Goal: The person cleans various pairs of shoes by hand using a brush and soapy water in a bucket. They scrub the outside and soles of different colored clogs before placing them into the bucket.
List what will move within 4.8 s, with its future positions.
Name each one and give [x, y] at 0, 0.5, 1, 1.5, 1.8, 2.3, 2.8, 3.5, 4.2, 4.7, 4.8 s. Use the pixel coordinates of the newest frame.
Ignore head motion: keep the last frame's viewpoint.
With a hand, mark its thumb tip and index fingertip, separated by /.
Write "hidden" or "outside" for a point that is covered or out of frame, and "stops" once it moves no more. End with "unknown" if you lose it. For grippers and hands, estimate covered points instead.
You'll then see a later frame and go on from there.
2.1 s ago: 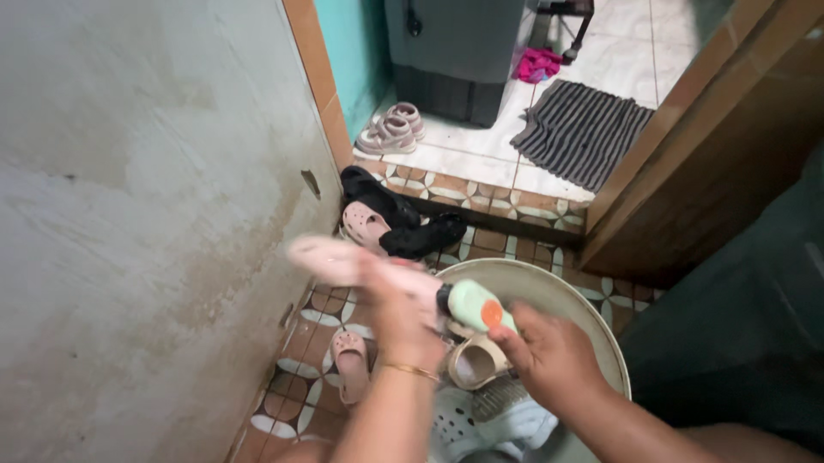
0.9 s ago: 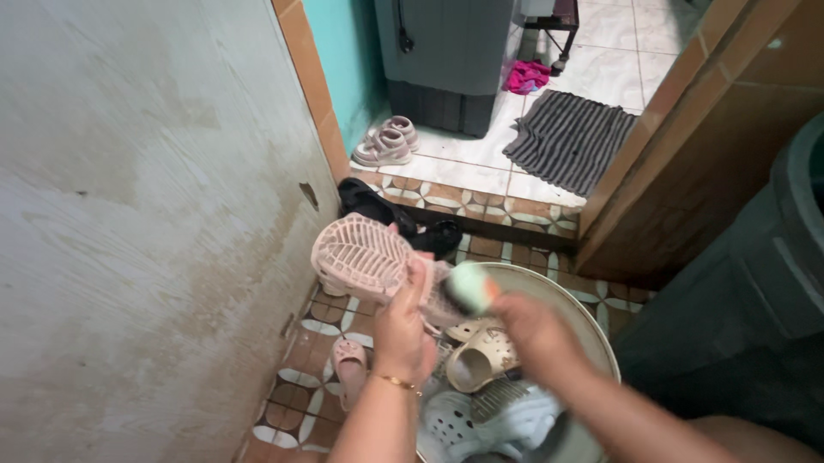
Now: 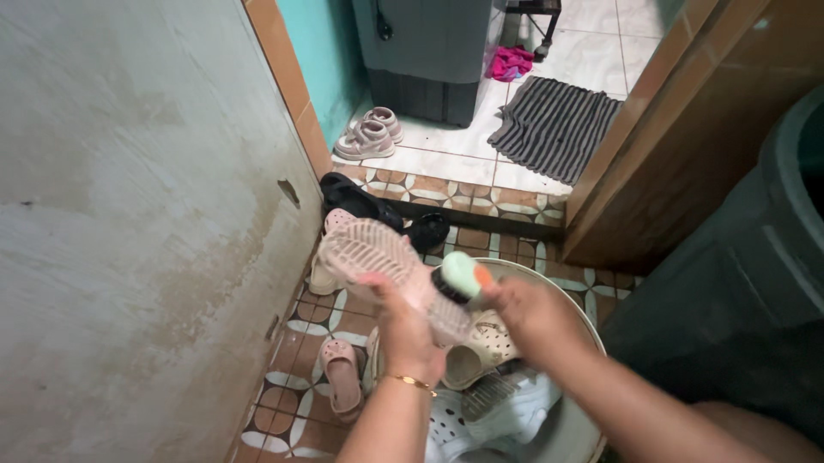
small pink clog with charms: [393, 277] [397, 269] [425, 275] [377, 268] [372, 269] [476, 305] [466, 308] [477, 327] [458, 313] [435, 295] [444, 297]
mint green scrub brush with orange button: [466, 279] [455, 321] [482, 259] [453, 331] [464, 313] [497, 267] [503, 250] [499, 259] [482, 285] [490, 273] [503, 249]
left hand: [359, 278]/[416, 250] [362, 283]/[403, 249] [382, 275]/[419, 251] [316, 269]/[391, 225] [303, 272]/[383, 217] [438, 265]/[493, 289] [435, 274]/[487, 287] [463, 303]/[476, 292] [419, 272]/[480, 281] [389, 258]/[458, 259] [394, 254]/[465, 262]
right hand: [486, 287]/[483, 306] [468, 331]/[484, 331] [497, 271]/[506, 293] [480, 330]/[488, 322] [484, 315]/[499, 300] [506, 287]/[537, 289] [519, 268]/[525, 281] [514, 268]/[525, 289] [503, 287]/[515, 297] [495, 303]/[510, 291] [509, 265]/[531, 274]

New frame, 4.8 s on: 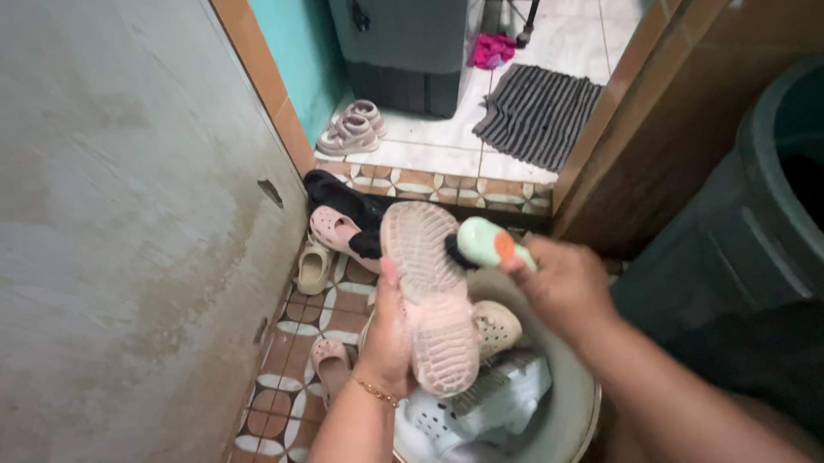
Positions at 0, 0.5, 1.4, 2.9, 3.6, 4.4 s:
small pink clog with charms: [430, 298] [449, 296] hidden [411, 302] [415, 288] [426, 299]
mint green scrub brush with orange button: [491, 246] [513, 208] [455, 279] [472, 261] [512, 225] [454, 292]
left hand: [377, 258]/[451, 261] [459, 303]/[464, 280] [416, 390]/[404, 385] [371, 290]/[422, 268] [370, 268]/[423, 253] [396, 264]/[417, 245]
right hand: [496, 262]/[520, 270] [531, 231]/[549, 260] [471, 290]/[506, 310] [473, 290]/[476, 287] [512, 252]/[510, 253] [467, 316]/[478, 285]

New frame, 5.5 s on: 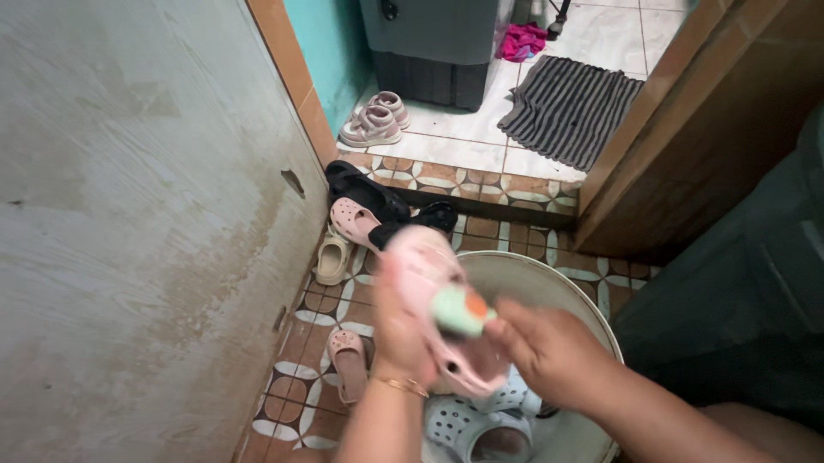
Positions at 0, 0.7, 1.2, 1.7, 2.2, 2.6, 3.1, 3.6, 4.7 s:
small pink clog with charms: [440, 309] [440, 303] [407, 299] [409, 294] [453, 308] [475, 339] [486, 349] [485, 364] [484, 346]
mint green scrub brush with orange button: [463, 311] [472, 280] [463, 342] [471, 323] [501, 300] [490, 303] [505, 255] [502, 282] [517, 259]
left hand: [376, 254]/[439, 246] [386, 260]/[429, 241] [385, 328]/[394, 239] [350, 299]/[399, 234] [418, 283]/[445, 267] [433, 293]/[467, 290] [407, 277]/[491, 274] [433, 275]/[500, 288] [465, 302]/[467, 268]
right hand: [487, 327]/[497, 338] [494, 292]/[515, 305] [483, 337]/[474, 358] [488, 327]/[512, 336] [531, 307]/[540, 325] [516, 315]/[532, 329] [531, 269]/[546, 288] [522, 294]/[540, 291] [548, 270]/[537, 295]

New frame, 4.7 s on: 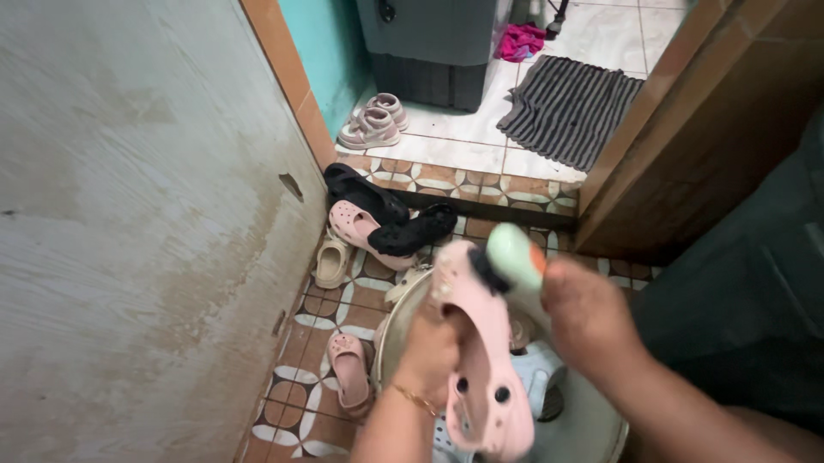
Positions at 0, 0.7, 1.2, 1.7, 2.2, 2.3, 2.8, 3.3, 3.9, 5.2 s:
small pink clog with charms: [483, 350] [410, 314] [418, 309] [365, 300] [419, 296] [423, 298] [384, 278] [378, 275] [410, 280] [486, 297]
mint green scrub brush with orange button: [515, 262] [480, 314] [471, 317] [456, 377] [496, 273] [500, 272] [486, 300] [503, 265] [496, 288] [532, 247]
left hand: [463, 306]/[464, 271] [382, 279]/[367, 250] [403, 282]/[375, 258] [335, 273]/[327, 272] [374, 286]/[409, 254] [384, 287]/[438, 254] [353, 282]/[416, 260] [359, 269]/[393, 258] [363, 262]/[428, 262] [478, 293]/[474, 306]
right hand: [546, 273]/[535, 298] [509, 326]/[529, 351] [489, 333]/[518, 350] [484, 392]/[496, 374] [529, 289]/[502, 302] [532, 285]/[509, 307] [501, 319]/[521, 324] [512, 286]/[534, 293] [511, 303]/[522, 307] [536, 270]/[556, 274]

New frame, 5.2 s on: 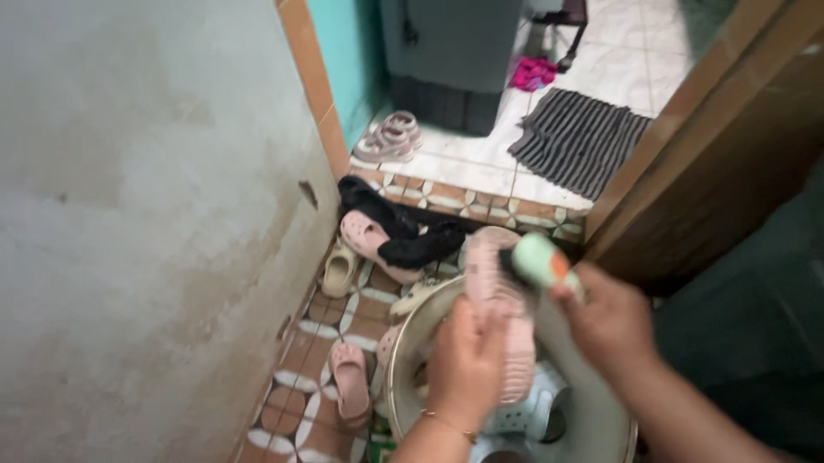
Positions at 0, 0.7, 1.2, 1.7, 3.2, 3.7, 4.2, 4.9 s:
small pink clog with charms: [500, 309] [522, 293] [507, 283] [451, 317] [472, 365] stops
mint green scrub brush with orange button: [545, 264] [570, 230] [513, 296] [504, 276] [485, 273] [488, 286] [486, 272] [465, 292]
green soap packet: [381, 444] [381, 444] [381, 444] [381, 444] outside outside outside [374, 404]
left hand: [494, 304]/[487, 317] [531, 327]/[502, 325] [515, 334]/[491, 318] [460, 361]/[445, 339] [402, 413]/[396, 418] [411, 421]/[409, 419] [402, 414]/[399, 402] [347, 388]/[346, 383]
right hand: [548, 286]/[566, 291] [584, 251]/[579, 268] [524, 322]/[539, 321] [508, 293]/[528, 307] [492, 289]/[514, 301] [497, 304]/[512, 317] [490, 290]/[515, 304] [473, 315]/[491, 322]

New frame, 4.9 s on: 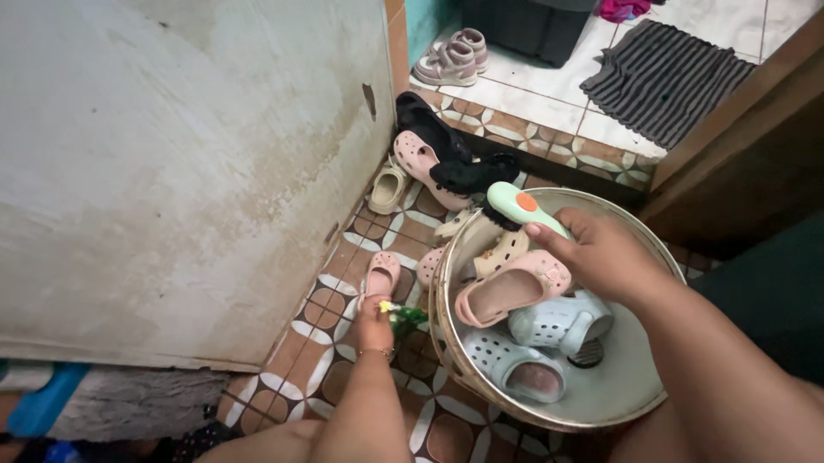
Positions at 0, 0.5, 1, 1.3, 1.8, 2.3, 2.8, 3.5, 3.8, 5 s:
small pink clog with charms: [512, 289] [512, 289] [494, 296] [521, 229] [339, 241] [352, 261] [371, 198] [374, 234] [501, 225] [530, 197]
mint green scrub brush with orange button: [523, 210] [566, 164] [658, 111] [642, 124] [557, 185] [559, 217] [552, 206] [568, 183] [607, 181] [536, 222]
green soap packet: [406, 322] [400, 341] stops
small lump of yellow soap: [386, 307] [365, 235] [555, 274] [557, 211] [307, 231] [328, 251] [371, 200] [485, 230] [505, 204] [469, 190]
left hand: [382, 304]/[382, 299] [373, 240]/[367, 231] [569, 287]/[555, 281] [555, 227]/[558, 219] [330, 220]/[336, 220] [330, 248]/[355, 241] [368, 199]/[355, 184] [486, 237]/[399, 164] [505, 215]/[488, 181] [474, 185]/[524, 153]
right hand: [529, 230]/[544, 245] [568, 194]/[578, 210] [665, 148]/[645, 182] [654, 153]/[649, 191] [564, 199]/[582, 216] [571, 234]/[586, 246] [562, 225]/[576, 232] [575, 215]/[585, 217] [638, 203]/[607, 238] [563, 236]/[589, 210]

